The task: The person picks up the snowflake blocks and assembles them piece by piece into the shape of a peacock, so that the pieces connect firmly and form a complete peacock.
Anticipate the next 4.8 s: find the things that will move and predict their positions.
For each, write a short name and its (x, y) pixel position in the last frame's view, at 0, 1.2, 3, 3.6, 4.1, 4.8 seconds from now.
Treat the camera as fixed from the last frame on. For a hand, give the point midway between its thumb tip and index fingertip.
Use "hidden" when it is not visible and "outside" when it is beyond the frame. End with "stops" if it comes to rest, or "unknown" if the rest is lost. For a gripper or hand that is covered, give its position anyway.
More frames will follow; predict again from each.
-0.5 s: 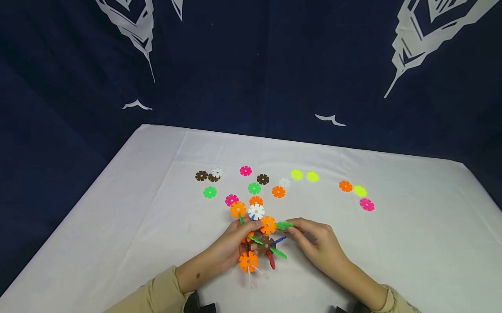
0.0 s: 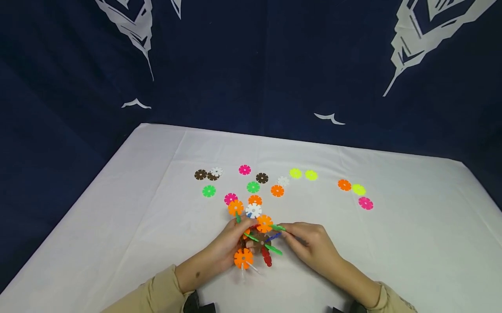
light green snowflake block: (278, 228) (280, 239) (280, 237) (279, 243) (277, 246) (273, 250)
orange snowflake block: (278, 190) (282, 195) (282, 224) (283, 232) (282, 235) (278, 238)
white snowflake block: (283, 181) hidden hidden (282, 212) (277, 221) (272, 226)
right hand: (283, 233) (283, 197) unknown

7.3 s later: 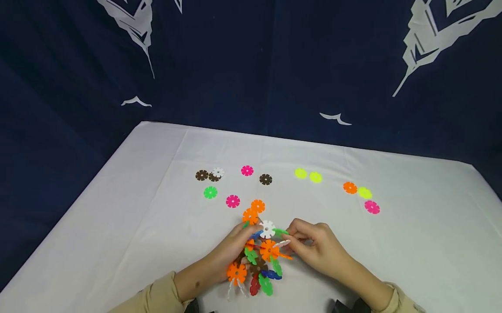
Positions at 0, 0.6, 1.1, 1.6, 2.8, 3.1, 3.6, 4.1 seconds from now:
multicolored snowflake block assembly: (256, 254) (256, 251) (257, 253) (257, 252) (252, 244) (253, 242) (256, 249) (257, 254)
light green snowflake block: (276, 265) (276, 262) (277, 265) (277, 265) (271, 252) (273, 253) (274, 261) (276, 268)
orange snowflake block: (285, 256) (283, 250) (285, 254) (285, 255) (278, 241) (279, 242) (281, 251) (284, 257)
white snowflake block: (282, 243) (281, 237) (282, 242) (283, 243) (272, 230) (277, 232) (279, 241) (282, 243)
light green snowflake block: (281, 231) (277, 227) (279, 232) (281, 232) (271, 218) (272, 222) (277, 229) (280, 236)
brown snowflake block: (266, 179) (266, 179) (265, 179) (281, 217) (268, 207) (268, 209) (272, 217) (279, 223)
orange snowflake block: (258, 206) (258, 206) (258, 206) (258, 206) (258, 206) (258, 205) (273, 203) (273, 214)
left hand: (264, 224) (261, 221) (265, 222) (265, 224) (257, 213) (261, 215) (263, 223) (266, 221)
right hand: (290, 243) (288, 220) (272, 180) (290, 216) (281, 204) (270, 205) (275, 201) (277, 209)

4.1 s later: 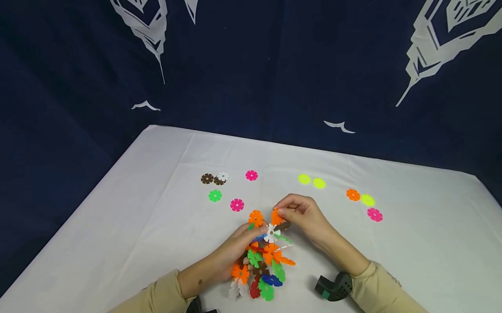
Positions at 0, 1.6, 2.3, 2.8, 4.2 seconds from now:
multicolored snowflake block assembly: (260, 257) (268, 253) (269, 260) (266, 260) (269, 263)
orange snowflake block: (287, 261) (292, 266) (289, 280) stops
white snowflake block: (285, 247) (292, 256) (293, 271) (292, 270) (295, 274)
light green snowflake block: (284, 239) (293, 243) (295, 259) (293, 256) (296, 262)
brown snowflake block: (282, 226) (293, 232) (298, 249) (295, 246) (299, 252)
orange snowflake block: (278, 217) (287, 224) (294, 239) (290, 234) (295, 242)
neon yellow snowflake block: (319, 183) (320, 183) (290, 216) (285, 222) (290, 234)
left hand: (270, 224) (277, 230) (277, 229) (278, 227) (279, 243)
right hand: (281, 212) (325, 178) (301, 216) (295, 222) (359, 189)

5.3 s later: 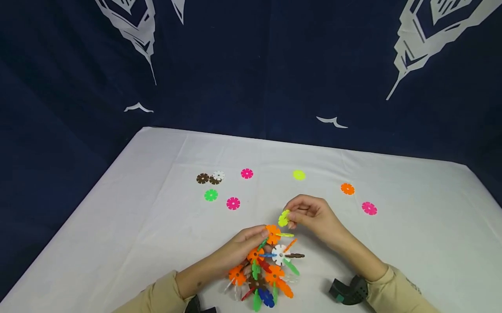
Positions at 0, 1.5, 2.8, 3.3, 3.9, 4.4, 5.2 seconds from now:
multicolored snowflake block assembly: (264, 266) (262, 273) (277, 183) stops
brown snowflake block: (295, 256) (292, 259) (289, 168) (282, 168) stops
orange snowflake block: (290, 245) (288, 248) (284, 163) (275, 165) stops
neon yellow snowflake block: (284, 218) (279, 229) hidden hidden hidden hidden hidden
pink snowflake block: (247, 173) (247, 173) (247, 173) (247, 173) (244, 175) (240, 208) (271, 251)
pink snowflake block: (369, 208) (369, 208) (369, 208) (369, 208) (375, 210) (370, 215) (285, 248)
left hand: (278, 231) (281, 235) (284, 173) (258, 174) (250, 176) (248, 207) (278, 247)
right hand: (295, 211) (289, 228) (324, 188) (368, 196) (374, 210) (366, 217) (290, 253)

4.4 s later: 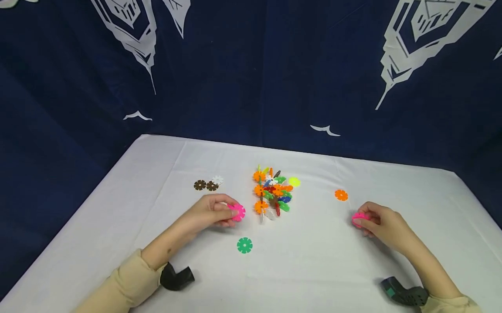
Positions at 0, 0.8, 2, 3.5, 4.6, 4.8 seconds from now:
pink snowflake block: (237, 212) (267, 253) (268, 253) (274, 251) (272, 262) (272, 263)
pink snowflake block: (361, 218) (281, 251) (280, 250) (284, 246) (283, 256) (283, 257)
dark green snowflake block: (245, 245) hidden hidden (259, 247) (260, 259) (261, 259)
left hand: (244, 212) (274, 250) (273, 246) (262, 248) (265, 262) (266, 263)
right hand: (358, 220) (285, 255) (284, 255) (287, 250) (279, 260) (278, 263)

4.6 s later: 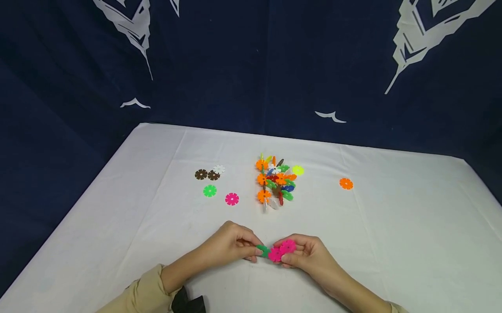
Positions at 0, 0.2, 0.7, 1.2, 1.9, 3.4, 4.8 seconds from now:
pink snowflake block: (276, 254) (276, 255) (274, 245) (277, 244) (278, 241) (278, 245) hidden
pink snowflake block: (287, 248) (287, 249) (287, 244) (289, 236) (288, 235) (286, 239) (277, 252)
dark green snowflake block: (264, 250) (264, 250) (264, 245) (277, 254) (281, 252) (284, 252) (283, 258)
pink snowflake block: (232, 198) (232, 198) (232, 198) (232, 199) (265, 239) (269, 247) (266, 257)
light green snowflake block: (209, 190) (209, 190) (209, 190) (209, 190) (209, 190) (210, 191) (270, 239)
left hand: (268, 253) (270, 255) (269, 246) (240, 199) (270, 234) (216, 190) (278, 234)
right hand: (282, 252) (281, 255) (283, 250) (291, 245) (291, 242) (291, 245) (283, 254)

